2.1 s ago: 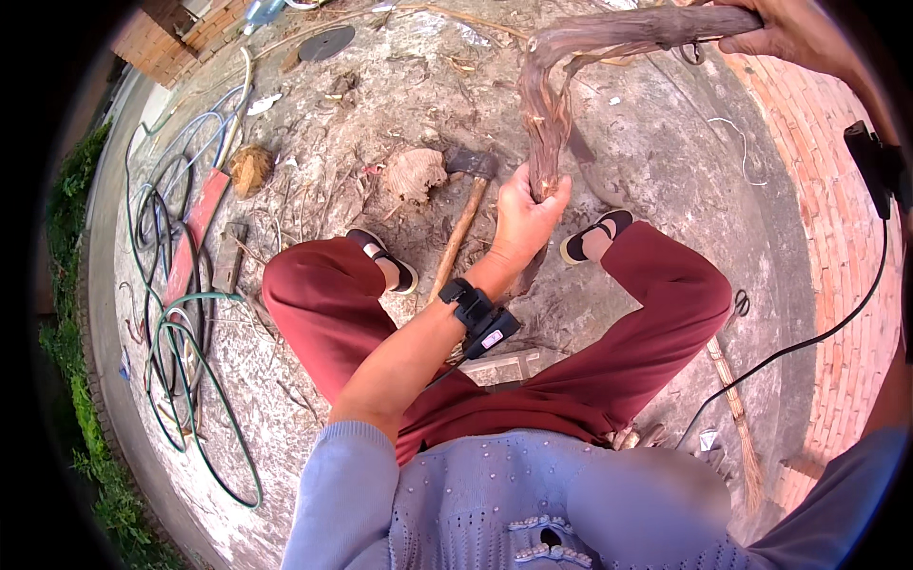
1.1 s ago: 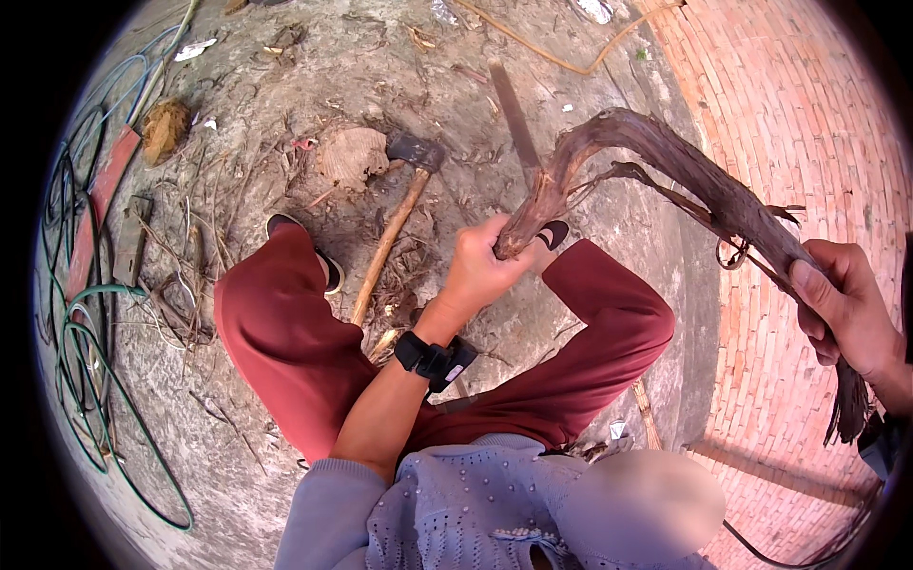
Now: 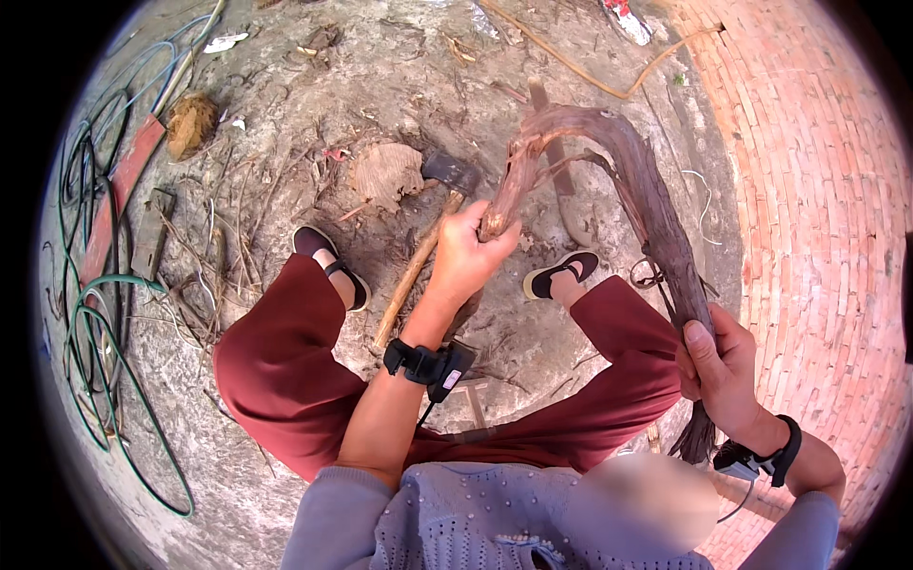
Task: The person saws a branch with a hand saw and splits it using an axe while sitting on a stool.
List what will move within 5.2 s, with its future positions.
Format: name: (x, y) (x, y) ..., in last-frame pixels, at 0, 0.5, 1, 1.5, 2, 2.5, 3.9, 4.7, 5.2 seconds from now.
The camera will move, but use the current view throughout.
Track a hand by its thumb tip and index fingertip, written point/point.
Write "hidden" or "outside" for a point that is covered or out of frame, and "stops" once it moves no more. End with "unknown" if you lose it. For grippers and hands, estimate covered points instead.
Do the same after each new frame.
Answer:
bent brown branch with peeling bark: (539, 131) (479, 103) (415, 116) (465, 146) (516, 154) (737, 189) (855, 115) (847, 341) (757, 393)
left hand: (515, 228)/(507, 221) (476, 189)/(466, 191) (449, 180)/(442, 184) (500, 218)/(484, 223) (524, 266)/(499, 237) (561, 298)/(554, 246) (164, 476)/(124, 428) (250, 544)/(189, 505) (316, 475)/(272, 452)
right hand: (689, 325)/(679, 330) (541, 273)/(543, 262) (433, 211)/(433, 205) (402, 182)/(403, 174) (484, 204)/(484, 203) (703, 162)/(691, 170) (723, 422)/(792, 390) (662, 567)/(694, 561) (878, 350)/(879, 355)

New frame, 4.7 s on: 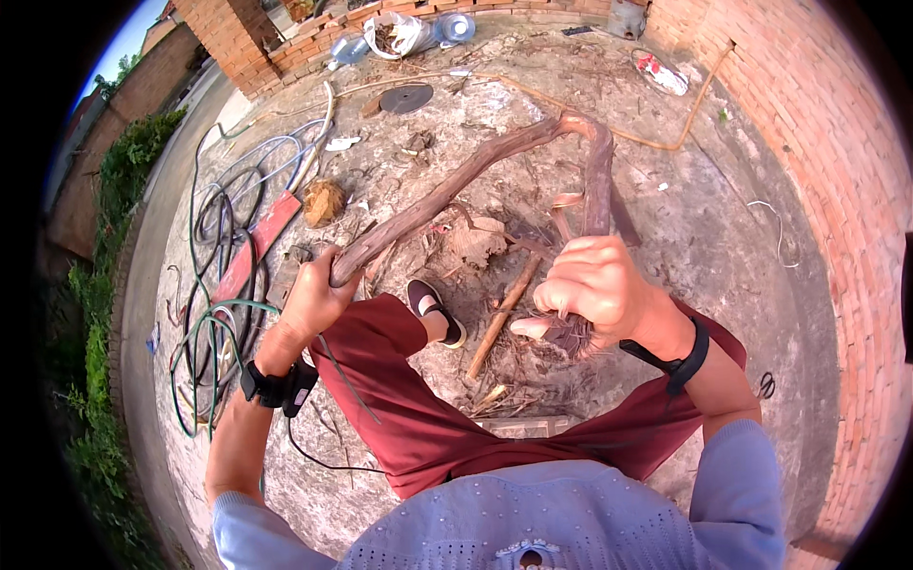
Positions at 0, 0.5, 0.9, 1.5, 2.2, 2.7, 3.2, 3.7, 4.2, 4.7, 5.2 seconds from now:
bent brown branch with peeling bark: (506, 145) (531, 190) (524, 182) (531, 293) (503, 329) (538, 305) (533, 303) (529, 305) (537, 309) (547, 249) (510, 256)
left hand: (358, 273)/(346, 254) (397, 280)/(385, 258) (378, 270)/(368, 241) (405, 264)/(410, 240) (518, 274)/(511, 261) (539, 291)/(534, 288) (549, 315)/(547, 309) (515, 315)/(510, 311) (500, 299)/(505, 294) (496, 226)/(501, 219) (374, 242)/(385, 219)
right hand: (553, 336)/(552, 299) (624, 136)/(636, 138) (644, 180)/(648, 170) (593, 275)/(595, 272) (531, 355)/(541, 338) (540, 318)/(546, 318) (567, 264)/(577, 246) (582, 289)/(577, 288) (578, 280)/(577, 277) (601, 196)/(605, 189) (623, 177)/(634, 176)

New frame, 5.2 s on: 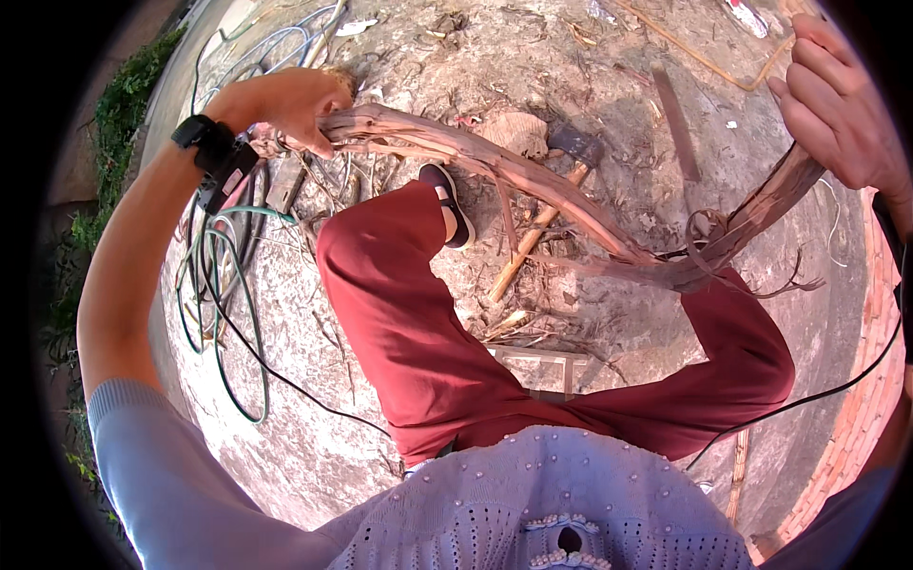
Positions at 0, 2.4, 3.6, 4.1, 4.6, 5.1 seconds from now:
bent brown branch with peeling bark: (556, 192) (585, 308) outside outside (464, 71) (495, 158)
left hand: (337, 152)/(358, 115) (307, 312)/(301, 301) (295, 320)/(294, 305) (185, 209)/(179, 193) (134, 213)/(128, 194) unknown

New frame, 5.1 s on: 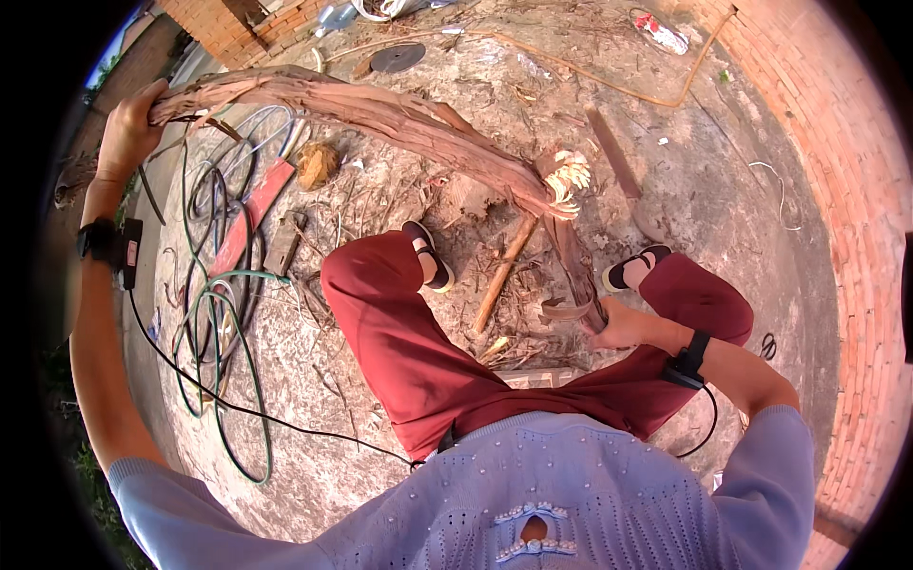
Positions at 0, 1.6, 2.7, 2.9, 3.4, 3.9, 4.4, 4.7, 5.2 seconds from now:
bent brown branch with peeling bark: (478, 160) (443, 10) outside (465, 16) (425, 76) (448, 146) (452, 146) (446, 165) (472, 184)
left hand: (157, 113)/(165, 85) (384, 248)/(359, 227) (343, 338)/(360, 326) (349, 309)/(361, 293) (344, 240)/(323, 228) (338, 170)/(350, 149) (352, 171)/(340, 156) (355, 218)/(349, 213) (384, 254)/(380, 255)
right hand: (590, 345)/(596, 337) (517, 150)/(521, 149) (656, 103)/(666, 88) (632, 122)/(642, 107) (513, 166)/(516, 172) (511, 185)/(509, 188) (523, 171)/(524, 177) (514, 193)/(517, 188) (525, 238)/(526, 244)

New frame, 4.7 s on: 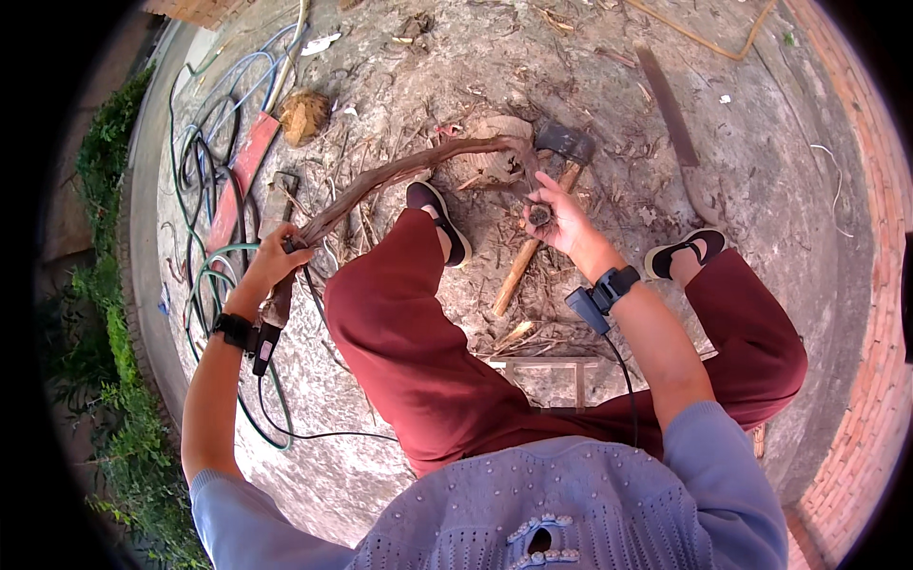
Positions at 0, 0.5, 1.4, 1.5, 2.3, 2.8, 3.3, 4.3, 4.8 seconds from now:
bent brown branch with peeling bark: (435, 154) (478, 161) (481, 160) (473, 149) (466, 168) (482, 171) (489, 180) stops
axe with wooden handle: (545, 214) (545, 214) (582, 210) (591, 205) (574, 233) (571, 222) (589, 192) (567, 206) (573, 208)
left hand: (313, 251)/(307, 239) (363, 279)/(359, 278) (408, 281)/(400, 277) (405, 290)/(397, 285) (424, 305)/(417, 294) (440, 296)/(437, 286) (443, 293)/(444, 281) (454, 276)/(460, 279) (455, 266)/(456, 273)
right hand: (540, 192)/(543, 175) (551, 227)/(551, 228) (565, 212)/(565, 214) (572, 209)/(572, 209) (542, 260)/(549, 255) (542, 224)/(551, 222) (541, 203)/(550, 203) (527, 217)/(534, 217) (533, 220)/(540, 216)

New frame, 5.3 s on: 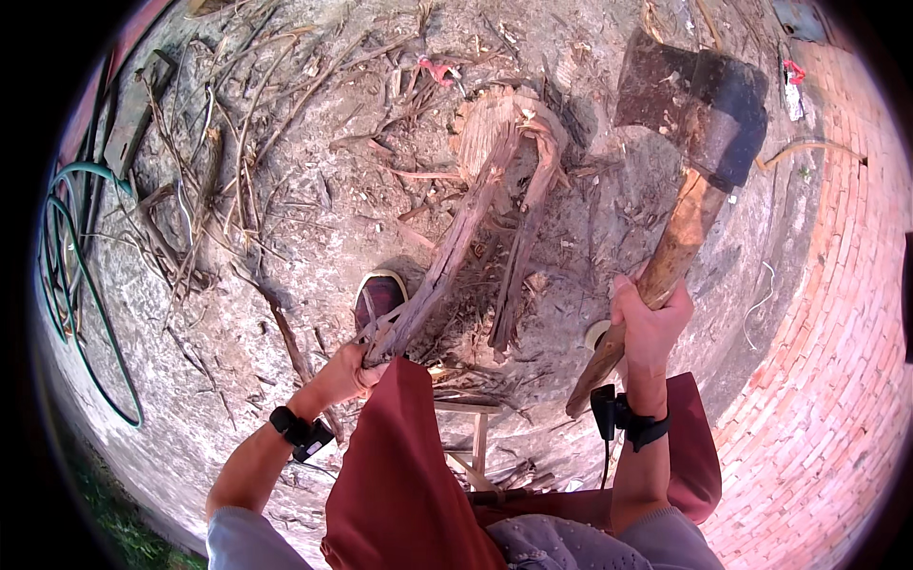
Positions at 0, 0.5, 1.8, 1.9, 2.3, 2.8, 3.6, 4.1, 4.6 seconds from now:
bent brown branch with peeling bark: (482, 192) (471, 194) (482, 202) (483, 206) (484, 212) (481, 206) (490, 208) (482, 208) (484, 220)
axe with wooden handle: (685, 225) (569, 219) (824, 208) (649, 212) (662, 213) (599, 237) (597, 229) (814, 217) (636, 244)
left hand: (389, 370)/(370, 371) (391, 364)/(379, 361) (375, 375)/(359, 369) (376, 374)/(360, 368) (378, 377)/(364, 367) (383, 371)/(374, 365) (378, 363)/(374, 356) (376, 365)/(365, 364) (379, 362)/(379, 341)
right hand: (621, 278)/(636, 276) (561, 252)/(569, 248) (703, 188)/(720, 194) (612, 253)/(623, 249) (628, 265)/(638, 263) (585, 282)/(586, 272) (582, 260)/(587, 257) (729, 195)/(742, 205) (599, 272)/(609, 270)

